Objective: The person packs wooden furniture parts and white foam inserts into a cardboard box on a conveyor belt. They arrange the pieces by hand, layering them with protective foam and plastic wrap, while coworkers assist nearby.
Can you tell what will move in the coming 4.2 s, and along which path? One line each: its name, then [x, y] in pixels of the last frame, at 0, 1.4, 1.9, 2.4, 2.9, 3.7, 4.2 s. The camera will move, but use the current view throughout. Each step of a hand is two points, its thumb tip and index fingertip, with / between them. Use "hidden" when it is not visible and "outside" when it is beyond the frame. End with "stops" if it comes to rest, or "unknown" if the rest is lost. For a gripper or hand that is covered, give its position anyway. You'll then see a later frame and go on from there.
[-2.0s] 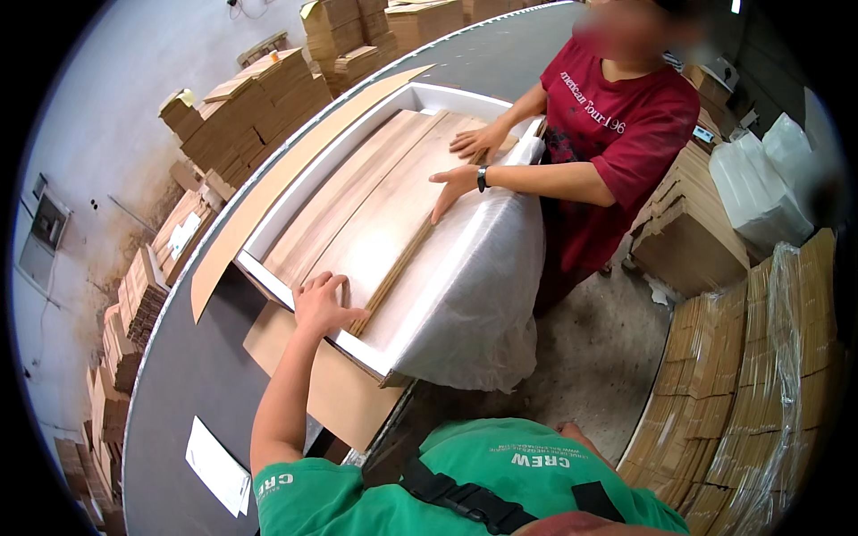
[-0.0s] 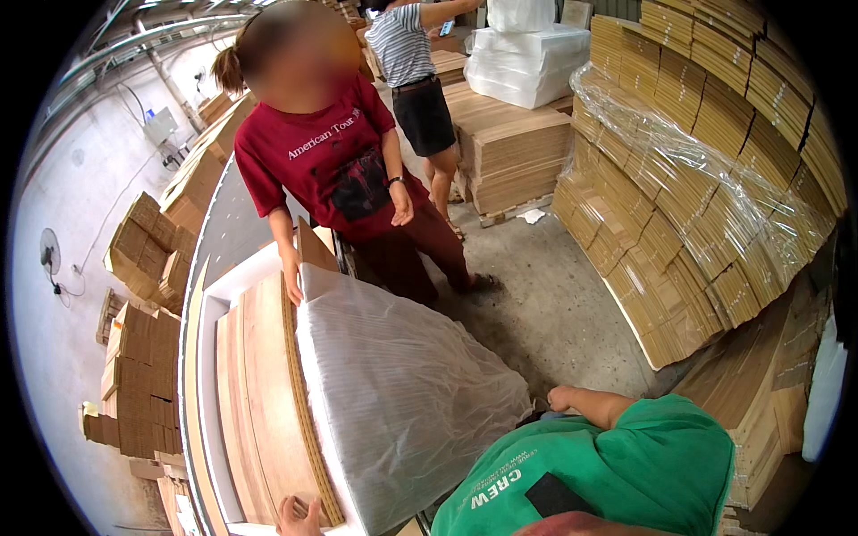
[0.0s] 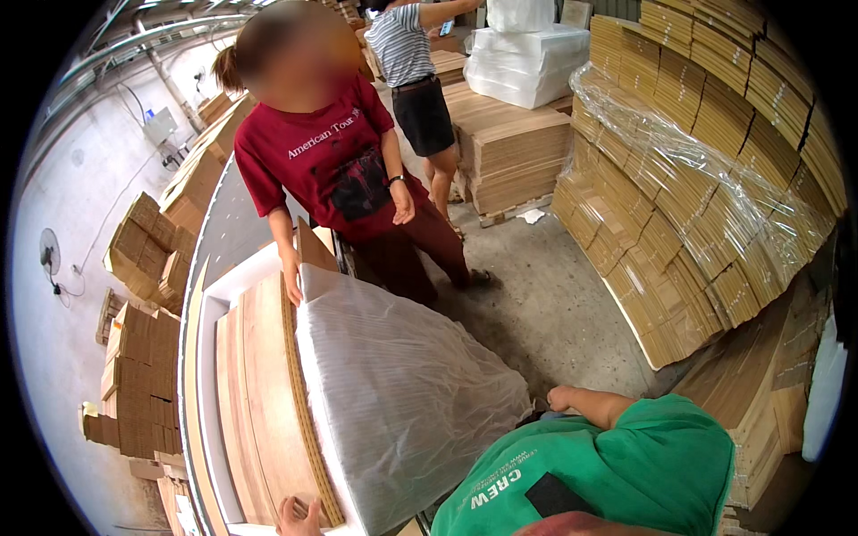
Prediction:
left hand: [318, 505]/[295, 504] [318, 510]/[302, 512] [312, 478]/[297, 476] [297, 476]/[281, 473] [457, 431]/[435, 409] [720, 102]/[724, 86] unknown
right hand: [553, 407]/[556, 407] [553, 409]/[551, 405] [566, 406]/[571, 406] [582, 395]/[584, 390] [788, 141]/[787, 129] unknown

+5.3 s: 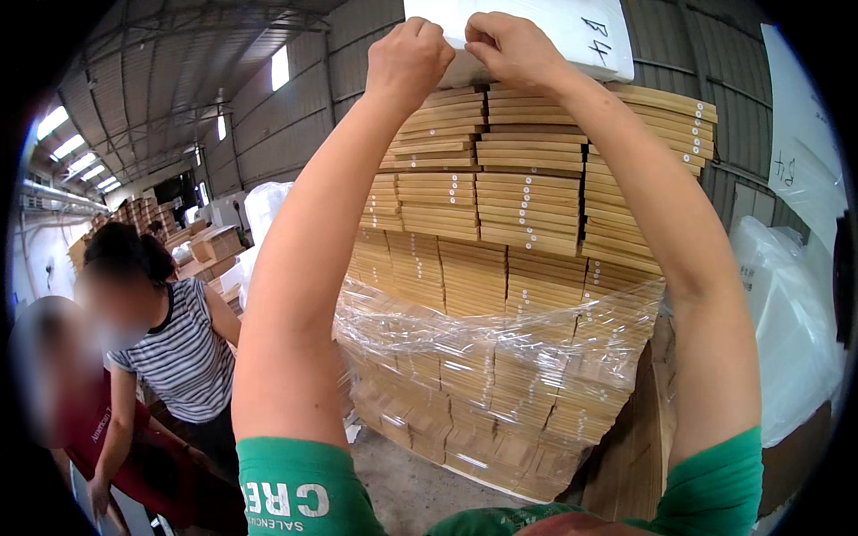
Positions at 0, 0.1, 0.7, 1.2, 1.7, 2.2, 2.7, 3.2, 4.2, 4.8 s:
plastic-wrapped bundle of white foam marked B4: [519, 36] [520, 39] [527, 45] [531, 47] [526, 51] [517, 55] [521, 55] [513, 59] [516, 61] [523, 70]
left hand: [444, 42]/[432, 41] [448, 46]/[439, 44] [451, 44]/[439, 37] [421, 16]/[415, 0] [413, 18]/[418, 27] [394, 26]/[380, 38] [394, 40]/[383, 43] [367, 64]/[351, 58] [413, 73]/[412, 25] [435, 69]/[428, 25]
right hand: [469, 46]/[470, 38] [462, 45]/[463, 35] [464, 38]/[467, 37] [457, 33]/[460, 35] [482, 25]/[488, 16] [480, 18]/outside outside [529, 6]/[530, 4] [488, 55]/[465, 23] [490, 56]/[482, 30]

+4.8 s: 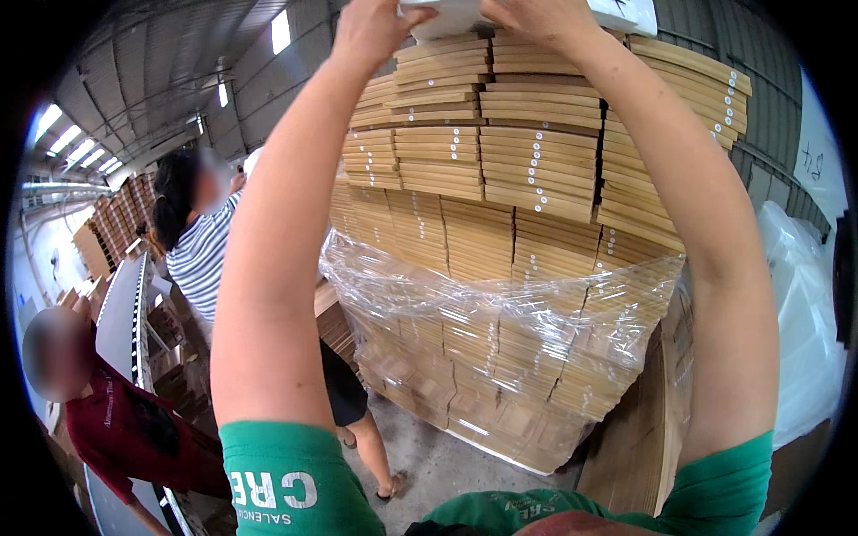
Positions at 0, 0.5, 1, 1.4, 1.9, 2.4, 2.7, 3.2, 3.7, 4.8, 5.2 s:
short white foam block: hidden hidden hidden hidden [386, 436] [392, 534] outside outside outside hidden hidden
left hand: [428, 12]/outside [438, 7]/outside outside [469, 58]/[431, 22] [412, 488]/[399, 470] outside outside unknown
right hand: outside [478, 0]/outside outside outside [456, 122]/[459, 88] outside outside outside outside unknown

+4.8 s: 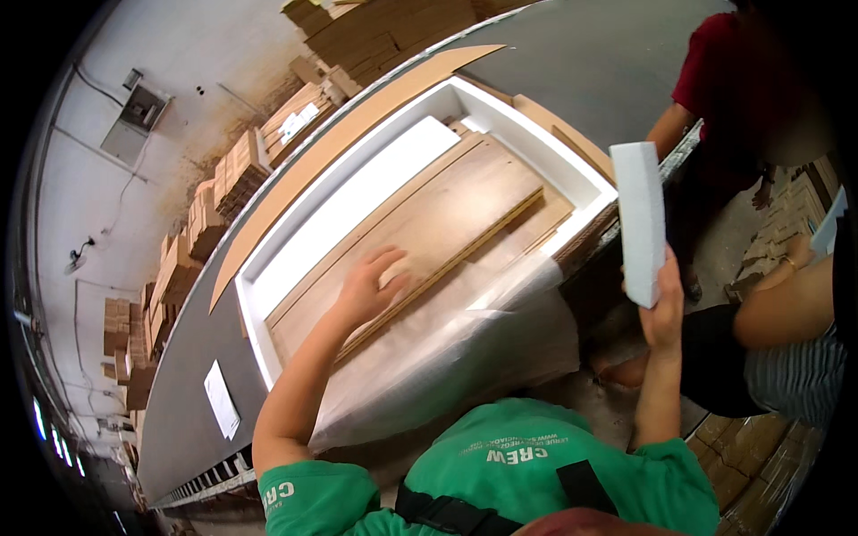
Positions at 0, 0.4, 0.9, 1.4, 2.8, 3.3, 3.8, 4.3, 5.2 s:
short white foam block: [641, 222] [530, 137] [471, 109] [506, 137] [501, 146] [503, 140] [501, 140] [495, 136] [505, 142]
left hand: [408, 283]/[403, 254] [370, 339]/[345, 294] unknown
right hand: [664, 270]/[653, 235] [567, 169]/[560, 141] [494, 127]/[486, 110] [533, 163]/[519, 140] [527, 168]/[519, 144] [536, 166]/[524, 141] [532, 165]/[521, 144] [523, 160]/[515, 136] [534, 174]/[524, 148]

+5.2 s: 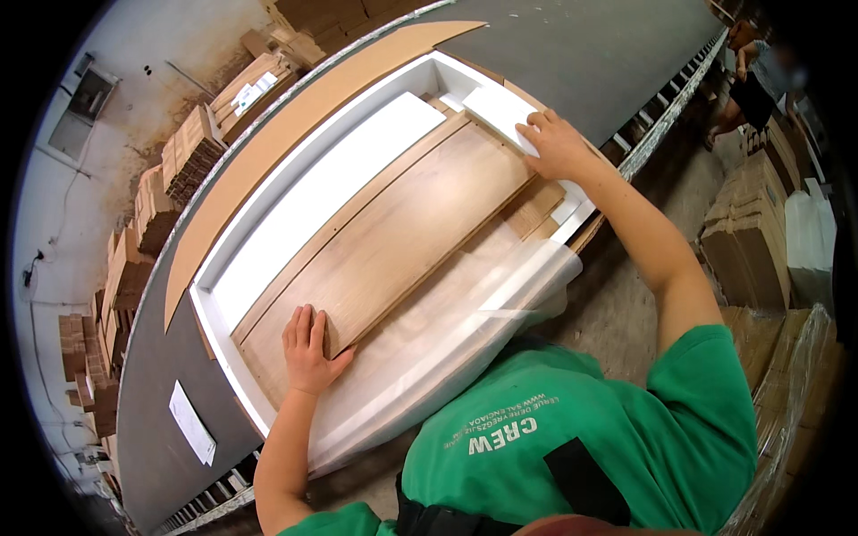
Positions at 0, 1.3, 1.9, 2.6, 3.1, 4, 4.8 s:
short white foam block: [501, 118] [514, 111] [514, 111] [504, 113] [480, 118] [494, 100] [494, 100]
right hand: [533, 156]/[522, 126] [539, 164]/[511, 138] [544, 159]/[514, 134] [546, 161]/[513, 142] [505, 189]/[493, 171] [423, 117]/[424, 107] [408, 114]/[423, 106]

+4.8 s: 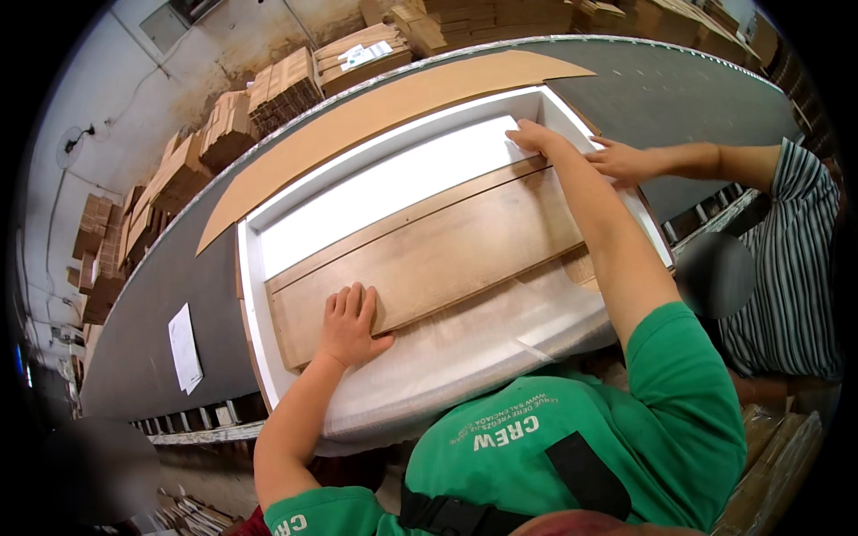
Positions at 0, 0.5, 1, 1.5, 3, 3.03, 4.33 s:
short white foam block: [609, 161] [609, 161] [609, 161] [609, 161] [626, 158] [627, 156] [654, 137]
left hand: [388, 334]/[372, 290] [384, 337]/[371, 292] [381, 338]/[369, 292] [379, 336]/[366, 293] [460, 256]/[497, 229] [482, 246]/[521, 219] [519, 145]/[524, 139]
right hand: [506, 132]/[521, 128] [508, 120]/[516, 138] [510, 131]/[514, 143] [532, 147]/[534, 146] [555, 140]/[552, 137] [556, 141]/[553, 137] [586, 167]/[576, 150]

